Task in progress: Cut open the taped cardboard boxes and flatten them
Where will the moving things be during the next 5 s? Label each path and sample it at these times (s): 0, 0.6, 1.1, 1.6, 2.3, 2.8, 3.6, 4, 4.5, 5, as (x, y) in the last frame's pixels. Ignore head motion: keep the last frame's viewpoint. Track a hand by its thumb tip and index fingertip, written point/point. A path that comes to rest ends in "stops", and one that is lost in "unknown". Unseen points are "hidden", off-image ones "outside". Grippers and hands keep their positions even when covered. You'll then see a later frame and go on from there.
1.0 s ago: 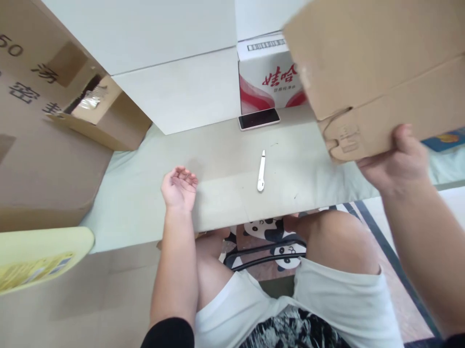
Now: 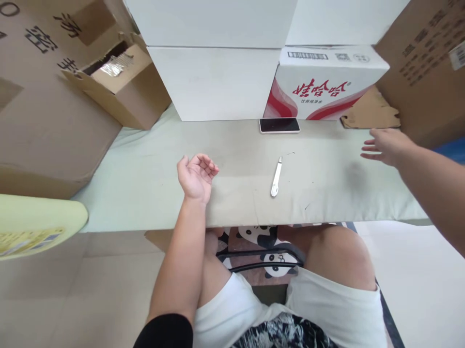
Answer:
small cardboard box with torn patch: (122, 87) (122, 87) (131, 101) (163, 128) (233, 186) (249, 174) (251, 175) (246, 177) (235, 142) (249, 160)
left hand: (182, 149)/(205, 162) (149, 155)/(171, 164) (126, 160)/(149, 168) (109, 161)/(123, 154) (196, 152)/(189, 153) (194, 159)/(184, 163) (223, 153)/(224, 146) (212, 151)/(216, 148) (197, 147)/(214, 161) (228, 165)/(224, 165)

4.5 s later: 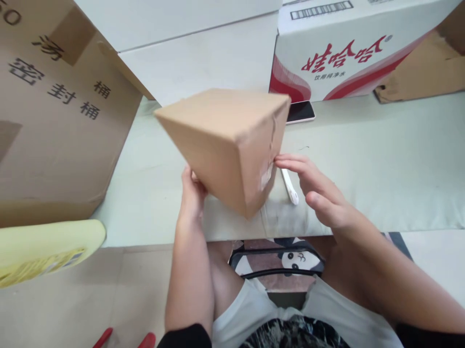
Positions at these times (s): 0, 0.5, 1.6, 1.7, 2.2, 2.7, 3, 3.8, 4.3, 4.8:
small cardboard box with torn patch: (231, 147) (255, 164) (259, 166) (267, 168) (295, 187) (277, 195) (273, 196) (285, 193) (296, 191) (293, 192)
white utility knife: (289, 185) hidden (388, 111) (397, 160) (385, 217) (375, 213) (368, 214) (398, 188) (404, 192) (393, 174)
left hand: (187, 161)/(212, 171) (228, 173)/(224, 172) (233, 192)/(238, 162) (237, 197)/(245, 165) (275, 210)/(281, 185) (268, 208)/(275, 188) (268, 207)/(275, 188) (262, 203)/(267, 186) (263, 202)/(265, 186) (261, 201)/(262, 187)
right hand: (304, 198)/(274, 165) (280, 199)/(264, 179) (331, 145)/(338, 133) (339, 134)/(350, 144) (304, 186)/(307, 186) (304, 183)/(306, 182) (302, 187)/(304, 186) (381, 137)/(338, 158) (367, 140)/(327, 154) (342, 147)/(334, 148)

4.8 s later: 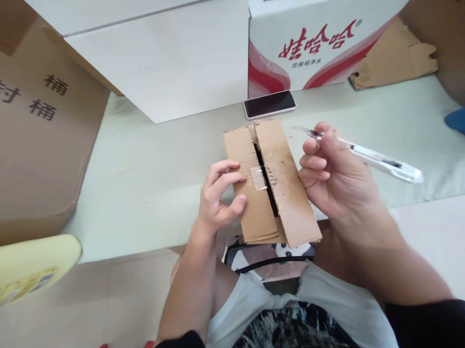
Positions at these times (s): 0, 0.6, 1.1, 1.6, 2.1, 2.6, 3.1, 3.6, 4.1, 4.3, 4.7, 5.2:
white utility knife: (367, 156) (364, 157) (364, 158) (367, 160) (369, 161) (371, 161) (373, 162) (375, 165) (372, 230) (328, 231) (311, 226) (306, 226)
left hand: (245, 195)/(245, 181) (244, 196)/(244, 181) (244, 196)/(243, 181) (244, 195)/(243, 181) (244, 195)/(243, 181) (244, 195)/(243, 181) (243, 196)/(242, 180) (244, 195)/(242, 181) (248, 195)/(248, 180) (250, 194)/(252, 185) (259, 207)/(259, 207) (257, 208)/(256, 215)
right hand: (318, 132)/(313, 135) (308, 152)/(320, 132) (302, 157)/(320, 133) (304, 155)/(321, 137) (296, 161)/(318, 140) (300, 156)/(318, 139) (295, 165)/(318, 140) (293, 166)/(317, 141) (275, 195)/(310, 176) (258, 200)/(279, 189) (256, 202)/(270, 192) (255, 206)/(267, 195)

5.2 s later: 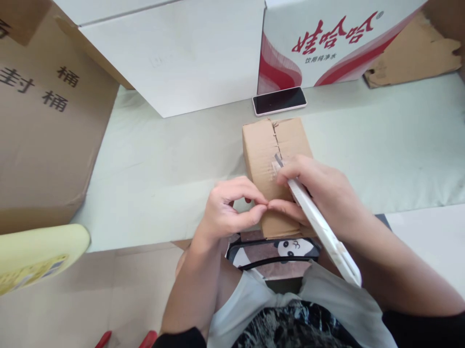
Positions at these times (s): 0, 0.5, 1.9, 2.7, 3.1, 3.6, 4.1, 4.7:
small cardboard box with torn patch: (278, 176) (278, 176) (287, 183) (296, 185) stops
white utility knife: (320, 223) (321, 223) (320, 207) (329, 207) (333, 212) stops
left hand: (267, 205)/(266, 211) (267, 206)/(265, 211) (150, 249)/(156, 242) (162, 255)/(142, 239) (152, 258)/(135, 242) (159, 261)/(155, 251) (162, 260)/(150, 266) (141, 255)/(138, 259)
right hand: (265, 202)/(279, 191) (263, 205)/(277, 192) (269, 202)/(282, 185) (281, 198)/(289, 183) (284, 201)/(291, 184) (284, 198)/(291, 184) (286, 200)/(292, 184) (281, 199)/(293, 186)

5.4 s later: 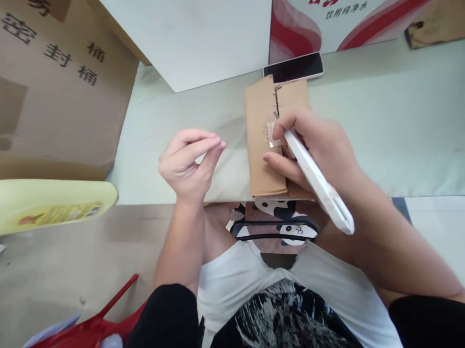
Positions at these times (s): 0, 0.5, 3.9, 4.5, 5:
small cardboard box with torn patch: (276, 138) (264, 123) (236, 97) (238, 133) (256, 155)
white utility knife: (317, 179) (352, 168) (340, 127) (397, 106) (365, 124)
left hand: (224, 144)/(221, 145) (222, 113)/(209, 113) (217, 157)/(205, 164) unknown
right hand: (268, 158)/(275, 146) (281, 135)/(277, 117) (300, 107)/(325, 109) (325, 111)/(320, 113) (317, 122)/(326, 110)

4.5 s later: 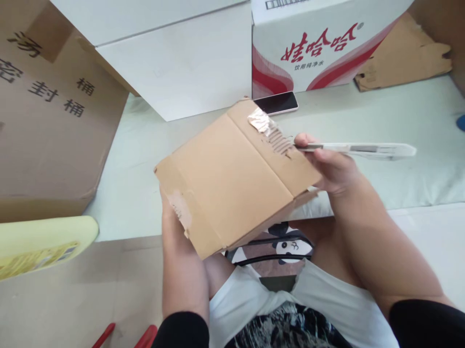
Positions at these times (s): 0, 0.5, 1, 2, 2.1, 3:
small cardboard box with torn patch: (236, 177) (258, 197) (271, 177) outside outside (426, 48)
white utility knife: (360, 149) (339, 160) (328, 158) outside outside (309, 189)
right hand: (306, 153)/(301, 147) (301, 160)/(306, 145) (297, 147)/(319, 136) outside outside (287, 174)/(300, 167)

